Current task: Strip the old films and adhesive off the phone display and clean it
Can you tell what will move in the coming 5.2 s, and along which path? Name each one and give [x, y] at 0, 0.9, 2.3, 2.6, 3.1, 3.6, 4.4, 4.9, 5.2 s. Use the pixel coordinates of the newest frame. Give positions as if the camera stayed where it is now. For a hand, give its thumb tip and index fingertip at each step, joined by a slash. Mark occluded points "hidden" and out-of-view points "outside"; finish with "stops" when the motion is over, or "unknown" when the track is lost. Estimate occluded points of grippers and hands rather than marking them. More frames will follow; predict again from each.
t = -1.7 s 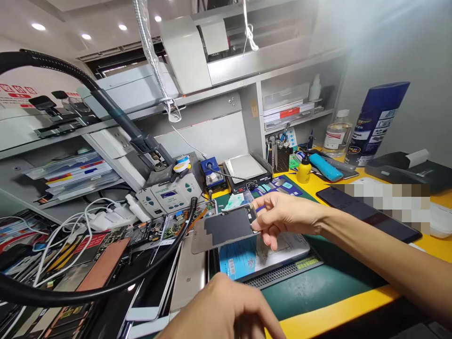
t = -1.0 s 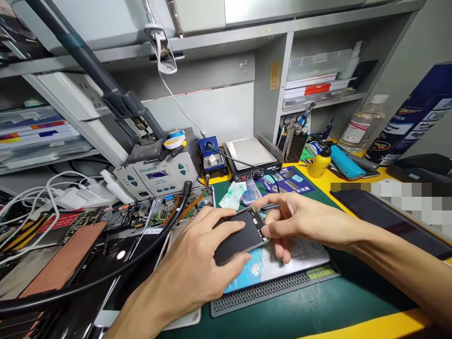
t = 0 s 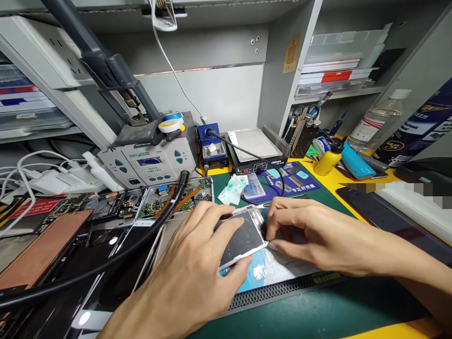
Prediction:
black phone display panel: [235, 241] [236, 240] [234, 242] [235, 241] [240, 242] [257, 245] [260, 267] stops
left hand: [242, 247]/[247, 223] [243, 249]/[245, 229] [245, 251]/[245, 228] [244, 251]/[244, 228] [245, 252]/[247, 227] [252, 249]/[256, 231] unknown
right hand: [276, 243]/[273, 245] [272, 256]/[284, 268] [281, 260]/[280, 265] [288, 267]/[281, 268] [294, 211]/[297, 216] [298, 227]/[291, 222] [312, 126]/[315, 123] [336, 111]/[339, 108] [397, 94]/[405, 99]

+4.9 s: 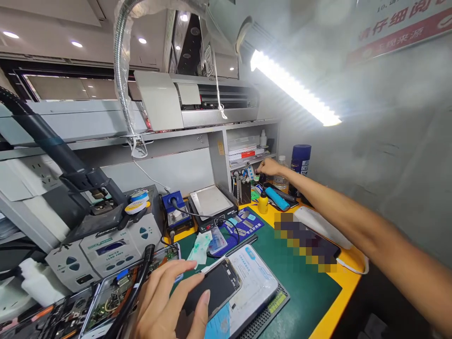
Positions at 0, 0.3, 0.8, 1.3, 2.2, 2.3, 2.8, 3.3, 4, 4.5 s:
small clear glass bottle: hidden [274, 174] [222, 239] [213, 256] hidden hidden hidden hidden hidden hidden
small black bottle cap with brush: hidden [275, 166] [224, 229] [216, 245] hidden hidden hidden hidden hidden [201, 286]
right hand: [256, 171]/[258, 168] [271, 166]/[276, 167] [224, 227]/[229, 229] [214, 245]/[221, 246] [200, 279]/[214, 273] [200, 280]/[213, 276] [202, 283]/[213, 284] [202, 285]/[213, 283] [199, 283]/[216, 286] [202, 286]/[201, 288]

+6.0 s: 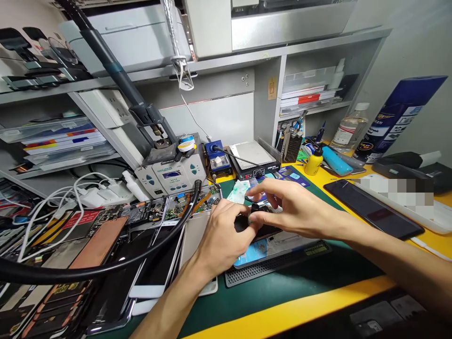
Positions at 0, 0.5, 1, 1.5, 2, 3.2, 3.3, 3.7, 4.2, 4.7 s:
small black bottle cap with brush: [255, 208] [253, 209] [254, 208] [252, 208] [253, 202] [252, 205] [252, 204] [254, 199] [279, 198] [288, 212]
left hand: [255, 220]/[253, 217] [254, 220]/[253, 220] [254, 221]/[254, 218] [255, 223]/[253, 220] [256, 224]/[252, 219] [257, 224]/[252, 218] [257, 223]/[252, 220] [255, 224]/[252, 221] [254, 226]/[253, 216] [235, 217]/[241, 206]
right hand: [255, 214]/[250, 201] [256, 215]/[248, 204] [253, 216]/[253, 207] [255, 214]/[246, 211] [255, 207]/[247, 201] [254, 210]/[247, 204] [253, 210]/[246, 203] [253, 202]/[246, 196] [279, 202]/[272, 190] [288, 215]/[284, 207]

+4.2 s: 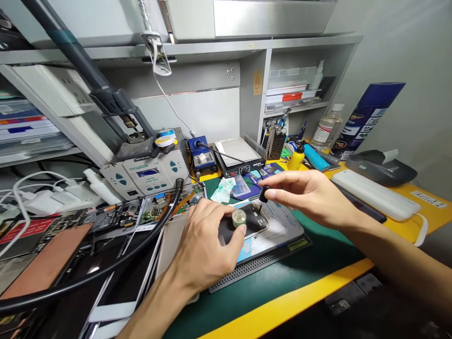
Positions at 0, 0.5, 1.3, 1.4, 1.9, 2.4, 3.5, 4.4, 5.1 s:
small black bottle cap with brush: [263, 195] [273, 209] [272, 213] [272, 213] [271, 212] [272, 212] [271, 212] [247, 195] [236, 210]
left hand: [239, 225]/[238, 215] [218, 217]/[225, 205] [220, 218]/[227, 205] [220, 219]/[227, 206] [221, 219]/[228, 206] [221, 220]/[227, 205] [224, 222]/[231, 211] [238, 224]/[235, 211] [240, 222]/[236, 217]
right hand: [264, 199]/[257, 187] [272, 212]/[269, 204] [271, 215]/[267, 208] [272, 214]/[268, 208] [270, 217]/[267, 209] [272, 214]/[268, 207] [272, 216]/[268, 206] [246, 195]/[244, 188] [238, 213]/[232, 208]

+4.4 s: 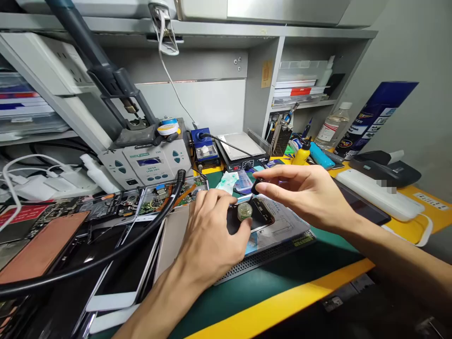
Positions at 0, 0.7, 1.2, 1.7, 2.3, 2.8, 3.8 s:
small black bottle cap with brush: [257, 186] [244, 202] [245, 202] [245, 203] [246, 203] hidden hidden
left hand: [244, 217]/[241, 204] [246, 215]/[241, 210] [247, 217]/[244, 214] [247, 218]/[243, 215] [249, 219]/[244, 217] [250, 220]/[248, 211] [246, 217]/[245, 213]
right hand: [256, 186]/[253, 179] [247, 205]/[239, 200] [252, 205]/[260, 204] [250, 206]/[257, 204] [247, 206]/[253, 204] [251, 204]/[259, 205] [250, 212]/[254, 212]

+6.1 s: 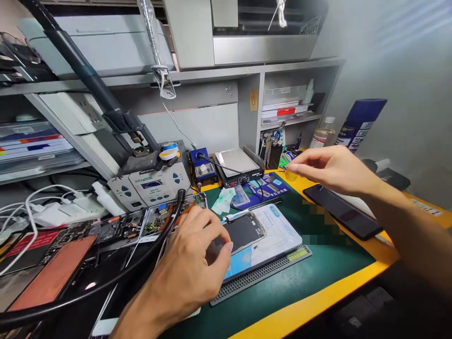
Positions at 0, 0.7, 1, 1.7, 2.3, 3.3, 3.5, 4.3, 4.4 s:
left hand: [227, 239]/[230, 249] [259, 260]/[259, 257] [259, 264]/[268, 265] [270, 228]/[267, 244] [281, 225]/[275, 244] [280, 214]/[273, 231] [278, 218]/[274, 232] [245, 247]/[254, 235] [244, 246]/[253, 236]
right hand: [288, 167]/[291, 169] [280, 184]/[279, 188] [279, 188]/[279, 193] [281, 235]/[271, 229] [290, 239]/[283, 240] [286, 222]/[281, 225] [283, 227]/[279, 230] [270, 232]/[269, 237] [268, 233]/[267, 237]

